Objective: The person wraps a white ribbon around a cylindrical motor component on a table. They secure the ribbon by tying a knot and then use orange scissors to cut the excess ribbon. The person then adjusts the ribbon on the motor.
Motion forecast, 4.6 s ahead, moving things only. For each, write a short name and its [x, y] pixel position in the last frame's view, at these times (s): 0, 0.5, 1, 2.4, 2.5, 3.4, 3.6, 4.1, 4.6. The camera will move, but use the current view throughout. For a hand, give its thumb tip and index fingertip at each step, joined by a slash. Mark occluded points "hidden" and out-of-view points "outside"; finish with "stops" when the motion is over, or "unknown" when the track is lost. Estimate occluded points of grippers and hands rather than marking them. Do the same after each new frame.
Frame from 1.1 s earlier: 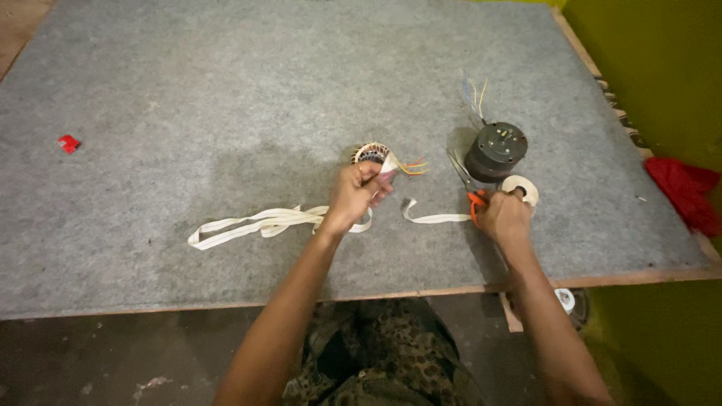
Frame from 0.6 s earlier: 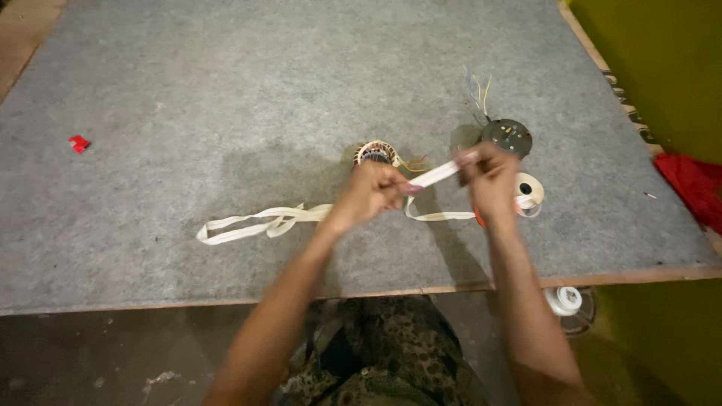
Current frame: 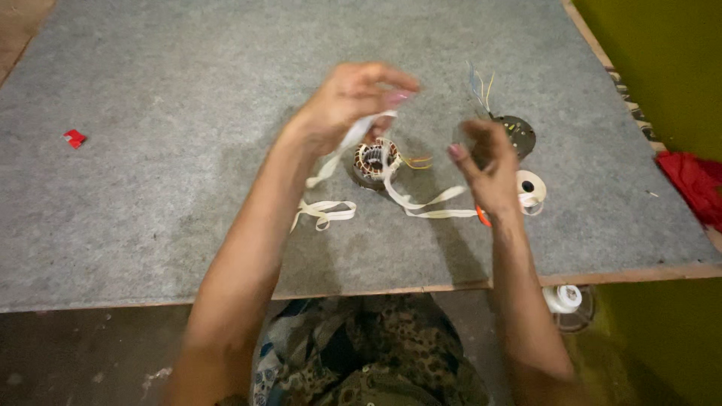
long white ribbon strip: [350, 141] [436, 117] [313, 130] [298, 205] [295, 202] [309, 207] stops
thin wire lacing needle: hidden hidden hidden hidden hidden hidden [411, 168] [397, 176] [379, 191]
left hand: [396, 100]/[408, 89] [461, 47]/[466, 13] [182, 95]/[163, 78] [379, 176]/[386, 182] [379, 180]/[384, 187] [359, 234]/[352, 232] [372, 213]/[356, 197] [388, 181]/[391, 178] [366, 173]/[368, 178]
right hand: [453, 152]/[470, 129] [395, 163]/[415, 140] [505, 148]/[506, 161] [391, 168]/[396, 219] [425, 152]/[391, 174] [483, 129]/[478, 118] [420, 178]/[420, 161] [402, 195]/[401, 177] [387, 202]/[386, 204]

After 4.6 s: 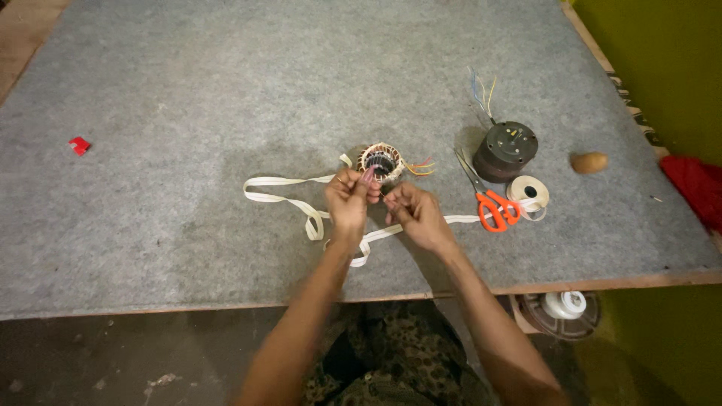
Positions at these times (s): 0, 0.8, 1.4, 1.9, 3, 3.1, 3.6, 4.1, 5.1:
thin wire lacing needle: [381, 192] [406, 191] [408, 197] [407, 197] hidden hidden [394, 193] hidden hidden
left hand: [368, 174]/[370, 179] [365, 191]/[348, 172] [376, 196]/[370, 167] [377, 195]/[371, 168] [387, 168]/[379, 168] stops
right hand: [389, 203]/[388, 205] [412, 200]/[418, 204] [410, 206]/[417, 210] [405, 206]/[413, 210] [402, 208]/[408, 210] [403, 208]/[405, 203] [396, 198]/[397, 194] [395, 197]/[395, 191] [392, 202]/[393, 199]

